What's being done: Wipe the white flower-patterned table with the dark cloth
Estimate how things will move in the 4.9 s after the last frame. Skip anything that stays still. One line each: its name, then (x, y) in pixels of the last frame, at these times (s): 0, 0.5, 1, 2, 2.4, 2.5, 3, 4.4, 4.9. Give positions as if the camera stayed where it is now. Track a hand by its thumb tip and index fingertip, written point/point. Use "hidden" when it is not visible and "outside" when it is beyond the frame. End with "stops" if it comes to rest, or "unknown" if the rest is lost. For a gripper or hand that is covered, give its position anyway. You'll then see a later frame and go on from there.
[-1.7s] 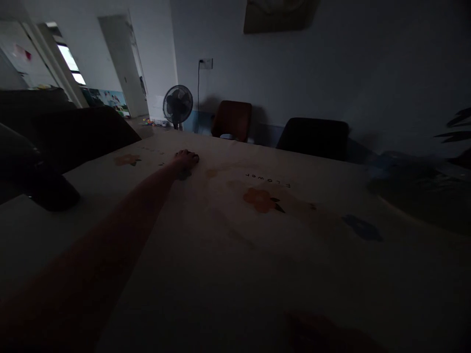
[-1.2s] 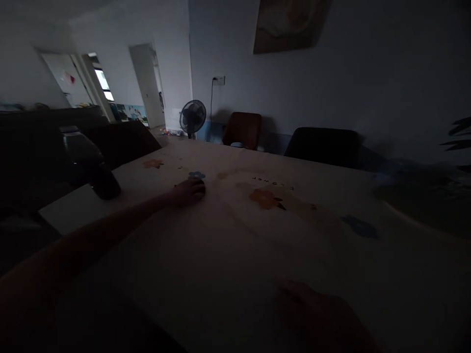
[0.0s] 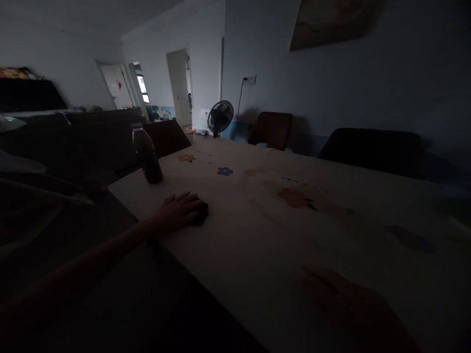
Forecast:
dark cloth: (197, 212) (192, 166) (199, 168) (224, 227) (157, 194) (145, 188) (220, 260) hidden hidden
left hand: (196, 213)/(204, 203) (194, 166)/(195, 163) (199, 170)/(203, 168) (220, 233)/(228, 222) unknown
right hand: (311, 272)/(300, 272) (316, 280)/(305, 278) (305, 275)/(297, 278) (337, 275)/(323, 263) (337, 280)/(323, 267) (333, 280)/(320, 267) (323, 269)/(311, 264) (316, 262)/(322, 278) (303, 262)/(309, 274)

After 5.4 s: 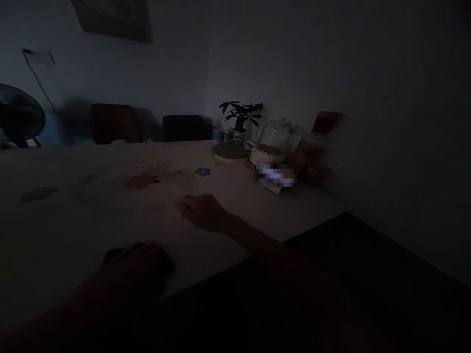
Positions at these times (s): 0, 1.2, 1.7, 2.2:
dark cloth: hidden (245, 200) (154, 275) (146, 266)
right hand: (178, 206)/(181, 211) (259, 187)/(255, 184) (256, 195)/(251, 192) (253, 196)/(249, 194)

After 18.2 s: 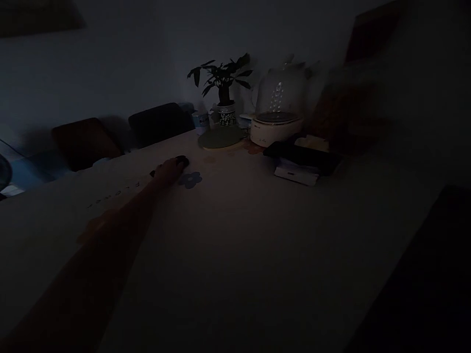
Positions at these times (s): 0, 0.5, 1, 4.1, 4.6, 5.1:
dark cloth: (177, 165) (186, 198) (145, 249) (191, 178) (182, 155) (174, 185)
left hand: (182, 163)/(179, 163) (190, 206)/(191, 192) (130, 229)/(166, 218) unknown

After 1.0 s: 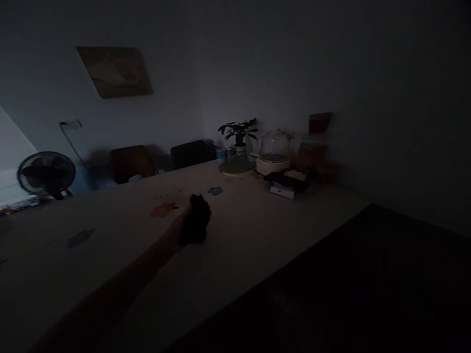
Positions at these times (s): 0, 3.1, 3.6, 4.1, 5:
dark cloth: (196, 220) (214, 192) (207, 176) (203, 194) (168, 200)
right hand: (261, 317)/(264, 288) (209, 195)/(211, 189) (200, 185)/(202, 179) (203, 200)/(201, 196) (157, 206)/(162, 198)

